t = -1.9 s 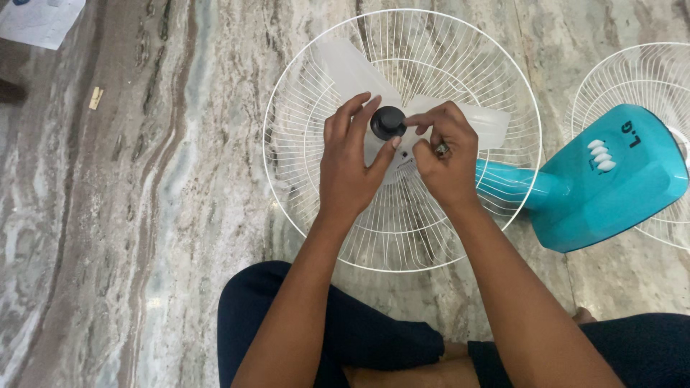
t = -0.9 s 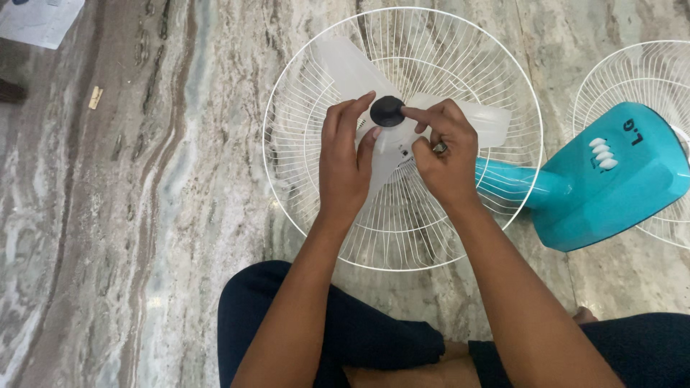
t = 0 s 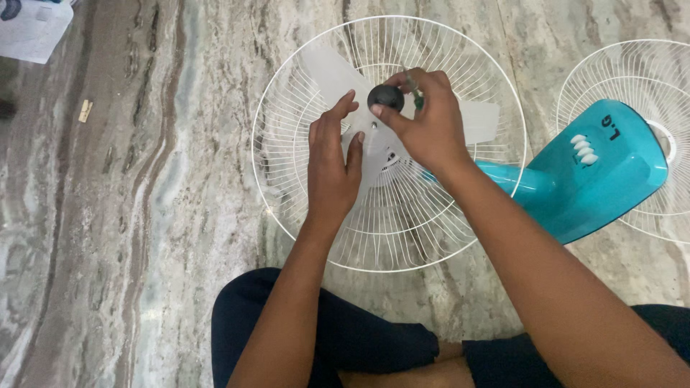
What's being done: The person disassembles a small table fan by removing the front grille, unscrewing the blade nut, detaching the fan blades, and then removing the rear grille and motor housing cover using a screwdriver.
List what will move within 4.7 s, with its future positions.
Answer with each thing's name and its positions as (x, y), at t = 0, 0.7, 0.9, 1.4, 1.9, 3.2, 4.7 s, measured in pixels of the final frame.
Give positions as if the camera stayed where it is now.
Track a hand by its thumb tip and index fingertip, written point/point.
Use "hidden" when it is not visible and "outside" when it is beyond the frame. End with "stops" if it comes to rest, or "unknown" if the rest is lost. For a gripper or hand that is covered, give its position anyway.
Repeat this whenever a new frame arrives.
black blade cap nut: (385, 100) outside hidden hidden hidden hidden hidden
translucent three-wing fan blade: (375, 129) (375, 129) (375, 129) (377, 132) (377, 135) (371, 135) (396, 77)
small green screwdriver: (416, 95) outside (676, 124) (540, 113) (403, 102) (381, 94) (416, 36)
left hand: (361, 136)/(352, 94) (353, 135)/(349, 97) (355, 136)/(349, 98) (357, 134)/(328, 123) (364, 147)/(365, 139) (356, 135)/(360, 127) (350, 152)/(360, 133)
right hand: (376, 108)/(391, 83) (679, 121)/outside (634, 162)/(639, 155) (672, 98)/(655, 101) (383, 128)/(402, 104) (376, 129)/(388, 113) (396, 73)/(412, 64)

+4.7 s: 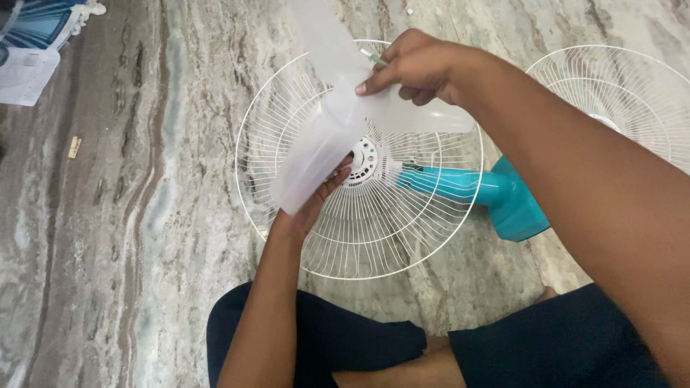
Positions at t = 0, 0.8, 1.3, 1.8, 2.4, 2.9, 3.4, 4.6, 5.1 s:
translucent three-wing fan blade: (354, 99) outside (624, 140) (579, 206) stops
small green screwdriver: (376, 59) hidden hidden hidden (372, 148) (370, 158) (369, 159) (383, 156) (381, 151)
white grille lock nut: (357, 160) (343, 154) (345, 156) (351, 155) (356, 160) (355, 159) stops
left hand: (329, 167)/(337, 149) (339, 167)/(338, 144) (347, 174)/(342, 141) (340, 164)/(338, 151) (347, 175)/(338, 164) (355, 181)/(336, 170) (353, 179)/(340, 174) (358, 179)/(346, 145) (359, 176)/(341, 162)
right hand: (362, 93)/(376, 84) (689, 90)/(681, 96) (625, 152)/(623, 165) unknown

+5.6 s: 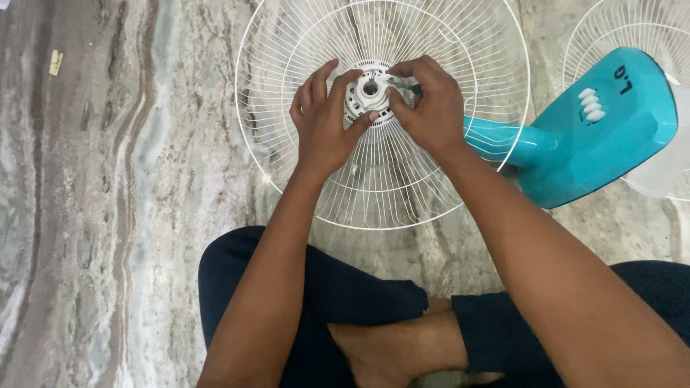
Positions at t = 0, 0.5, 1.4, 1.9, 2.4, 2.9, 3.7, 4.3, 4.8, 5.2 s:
small green screwdriver: (409, 86) (411, 84) (407, 96) (409, 95) (412, 98) (410, 99) (414, 97) (414, 94) (410, 101) (413, 103)
left hand: (377, 115)/(359, 75) (380, 116)/(358, 83) (363, 114)/(353, 105) (382, 122)/(369, 74) (389, 121)/(357, 87) (379, 129)/(358, 84) (393, 138)/(362, 82) (392, 133)/(355, 89) (404, 148)/(374, 74) (401, 148)/(366, 72)
right hand: (391, 91)/(395, 74) (391, 88)/(401, 75) (390, 108)/(400, 66) (391, 105)/(396, 71) (393, 98)/(401, 71) (380, 117)/(396, 72) (397, 105)/(400, 70) (395, 97)/(400, 66) (396, 107)/(396, 68) (399, 103)/(399, 68)

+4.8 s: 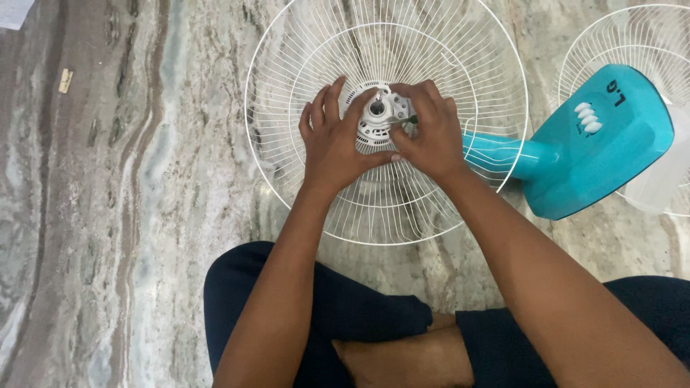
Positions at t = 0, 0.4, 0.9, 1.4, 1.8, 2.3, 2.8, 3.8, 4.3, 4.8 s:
left hand: (403, 164)/(373, 94) (401, 164)/(366, 93) (403, 156)/(362, 98) (403, 158)/(368, 92) (401, 158)/(358, 107) (403, 159)/(365, 96) (400, 159)/(370, 94) (402, 163)/(370, 97) (402, 156)/(360, 112) (403, 159)/(366, 98)
right hand: (395, 125)/(395, 89) (398, 122)/(398, 90) (390, 134)/(394, 94) (397, 116)/(399, 91) (385, 130)/(397, 95) (400, 118)/(399, 96) (371, 138)/(397, 93) (394, 112)/(403, 96) (383, 130)/(399, 93) (393, 115)/(399, 94)

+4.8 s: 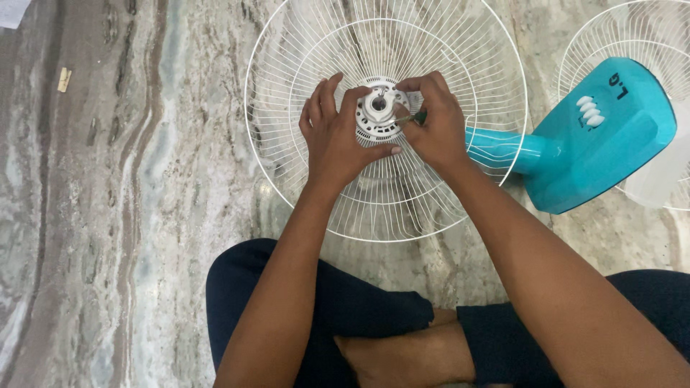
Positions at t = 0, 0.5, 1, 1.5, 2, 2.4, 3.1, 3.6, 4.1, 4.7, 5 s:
small green screwdriver: (416, 116) (418, 122) (404, 151) (401, 150) (409, 147) (411, 149) (411, 152) (404, 150) stops
left hand: (404, 156)/(366, 94) (401, 155)/(363, 114) (393, 148)/(364, 94) (385, 146)/(356, 119) (388, 145)/(366, 103) (388, 143)/(364, 102) (392, 144)/(367, 107) (383, 155)/(370, 88) (366, 148)/(369, 92) (369, 134)/(369, 84) (362, 119)/(353, 92)
right hand: (393, 111)/(400, 90) (398, 123)/(403, 102) (400, 145)/(392, 116) (395, 142)/(394, 110) (393, 138)/(391, 109) (391, 136)/(397, 112) (395, 137)/(397, 111) (386, 140)/(403, 128) (395, 140)/(395, 125) (390, 140)/(399, 120) (391, 139)/(400, 116)

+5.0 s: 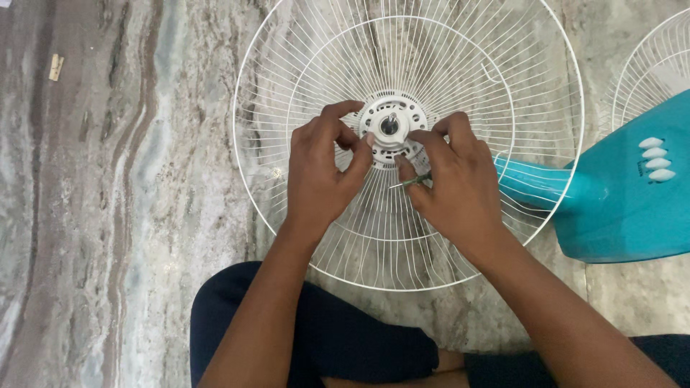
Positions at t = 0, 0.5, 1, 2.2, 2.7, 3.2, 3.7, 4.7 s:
small green screwdriver: (417, 179) (428, 178) (423, 177) (422, 182) (423, 180) (420, 181) (422, 180) (434, 172)
left hand: (369, 141)/(361, 107) (369, 155)/(373, 101) (376, 155)/(372, 100) (373, 139)/(364, 101) (375, 139)/(370, 105) (371, 138)/(367, 104) (368, 146)/(371, 104) (391, 155)/(374, 100)
right hand: (403, 165)/(415, 138) (408, 161)/(415, 142) (407, 164)/(418, 126) (398, 164)/(422, 134) (400, 164)/(421, 126) (399, 166)/(420, 125) (401, 162)/(417, 119) (399, 163)/(405, 112)

